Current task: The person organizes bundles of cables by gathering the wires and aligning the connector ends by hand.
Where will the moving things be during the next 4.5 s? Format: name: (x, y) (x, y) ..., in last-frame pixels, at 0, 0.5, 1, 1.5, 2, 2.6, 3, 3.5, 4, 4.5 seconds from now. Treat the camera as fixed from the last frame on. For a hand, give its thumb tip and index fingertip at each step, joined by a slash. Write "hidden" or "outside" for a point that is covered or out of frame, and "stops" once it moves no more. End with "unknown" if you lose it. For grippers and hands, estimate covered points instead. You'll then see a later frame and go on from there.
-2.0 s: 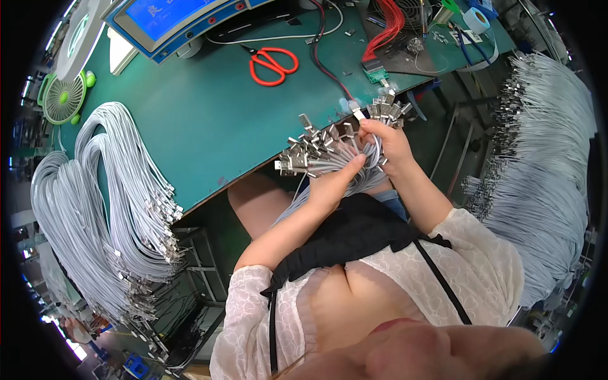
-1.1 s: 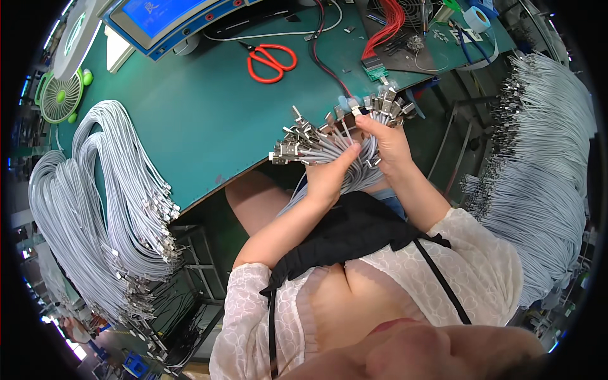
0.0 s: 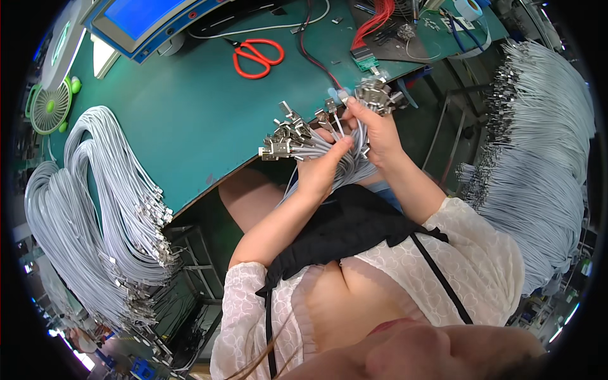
left hand: (350, 141)/(337, 137) (350, 147)/(335, 140) (352, 151)/(343, 143) (345, 138)/(337, 135) (344, 143)/(330, 135) (357, 157)/(349, 144) (350, 142)/(339, 136) (353, 150)/(341, 144) (347, 143)/(332, 144) (346, 143)/(337, 139)
right hand: (350, 106)/(348, 105) (353, 113)/(351, 110) (343, 116)/(344, 110) (349, 104)/(348, 101) (353, 110)/(352, 102) (348, 118)/(347, 111) (356, 108)/(352, 101) (355, 117)/(354, 112) (351, 103)/(351, 101) (398, 106)/(419, 87)

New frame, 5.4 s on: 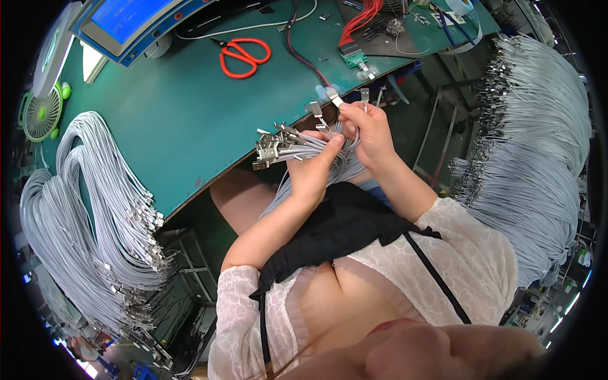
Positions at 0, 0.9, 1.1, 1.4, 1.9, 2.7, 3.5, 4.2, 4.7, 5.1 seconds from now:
left hand: (338, 138)/(325, 137) (344, 143)/(334, 136) (339, 134)/(327, 128) (337, 138)/(323, 133) (342, 143)/(328, 144) (344, 149)/(334, 149) (342, 143)/(329, 137) (343, 142)/(326, 129) (349, 148)/(339, 135) (340, 137)/(323, 130)
right hand: (345, 108)/(347, 118) (343, 108)/(343, 116) (341, 102)/(339, 110) (337, 113)/(334, 123) (343, 107)/(344, 115) (340, 108)/(341, 114) (342, 103)/(340, 105) (341, 106)/(340, 106) (340, 113)/(341, 115) (344, 107)/(345, 109)

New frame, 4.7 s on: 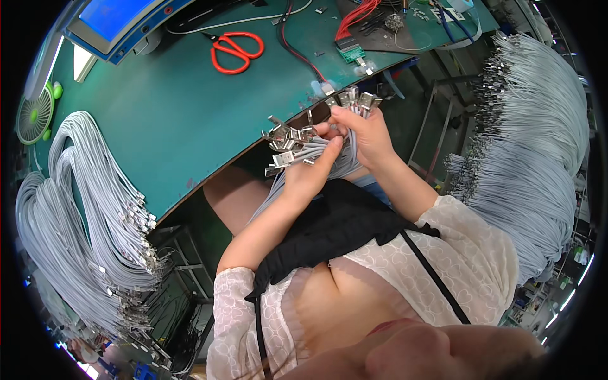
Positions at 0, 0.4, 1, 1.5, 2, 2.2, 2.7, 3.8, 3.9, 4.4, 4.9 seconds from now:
left hand: (344, 145)/(334, 131) (335, 134)/(318, 127) (331, 136)/(312, 136) (335, 127)/(319, 125) (330, 134)/(317, 128) (333, 131)/(315, 129) (337, 143)/(323, 137) (339, 138)/(327, 134) (340, 139)/(329, 136) (338, 135)/(330, 131) (340, 148)/(325, 141)
right hand: (335, 109)/(336, 111) (339, 103)/(340, 105) (332, 109)/(332, 105) (335, 95)/(333, 93) (338, 103)/(336, 101) (329, 100)/(328, 95) (337, 101)/(335, 99) (336, 104)/(334, 100) (336, 103)/(334, 100) (328, 97)/(327, 94) (341, 102)/(343, 103)

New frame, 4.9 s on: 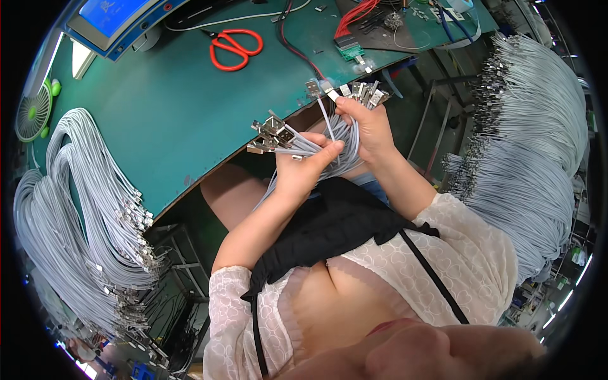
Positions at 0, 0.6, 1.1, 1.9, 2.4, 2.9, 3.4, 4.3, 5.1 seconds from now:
left hand: (338, 146)/(323, 139) (341, 152)/(328, 148) (332, 138)/(323, 128) (339, 151)/(329, 142) (328, 134)/(339, 139) (329, 137)/(329, 130) (331, 133)/(338, 137) (328, 127)/(337, 127) (329, 129)/(334, 137)
right hand: (340, 100)/(342, 101) (325, 96)/(325, 94) (336, 97)/(337, 99) (331, 103)/(331, 102) (336, 89)/(332, 94) (336, 102)/(337, 109) (323, 103)/(322, 102) (322, 105)/(319, 111) (338, 92)/(333, 102)

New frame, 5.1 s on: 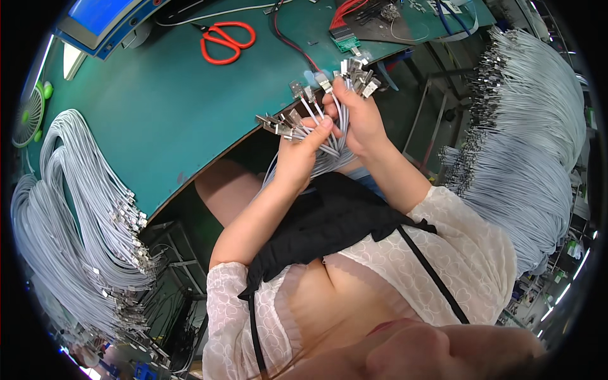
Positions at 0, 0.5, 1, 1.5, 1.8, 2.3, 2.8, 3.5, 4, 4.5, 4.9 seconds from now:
left hand: (327, 122)/(332, 131) (335, 131)/(334, 129) (328, 127)/(331, 131) (331, 132)/(334, 129) (329, 126)/(339, 132) (336, 143)/(331, 134) (331, 125)/(331, 124) (330, 124)/(337, 127) (334, 135)/(332, 129) (331, 122)/(316, 127) (336, 133)/(331, 126)
right hand: (337, 85)/(331, 95) (336, 99)/(337, 96) (333, 89)/(332, 88) (334, 96)/(334, 95) (331, 90)/(329, 99) (335, 95)/(334, 95) (322, 100)/(321, 98) (335, 90)/(335, 88) (332, 101)/(333, 99) (325, 93)/(323, 92) (335, 92)/(333, 92)

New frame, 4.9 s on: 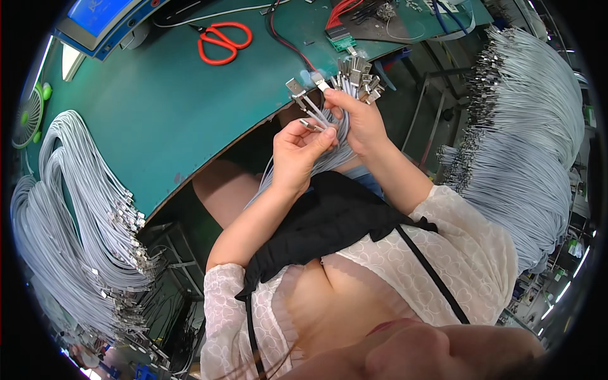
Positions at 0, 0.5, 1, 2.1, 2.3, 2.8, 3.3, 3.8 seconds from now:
bundle of white USB cables: (334, 154) (337, 156) (335, 156) (329, 151) (331, 153) (313, 153) (307, 160) (284, 167)
left hand: (332, 132)/(326, 126) (334, 142)/(319, 144) (338, 139)/(333, 142) (326, 125)/(311, 132) (331, 136)/(323, 134) (251, 176)/(248, 175) (240, 241)/(228, 222) (236, 261)/(226, 248)
right hand: (331, 92)/(329, 92) (320, 95)/(317, 95) (331, 92)/(331, 91) (319, 101)/(318, 97) (329, 96)/(330, 94) (334, 90)/(324, 91) (354, 108)/(353, 108) (391, 151)/(376, 152)

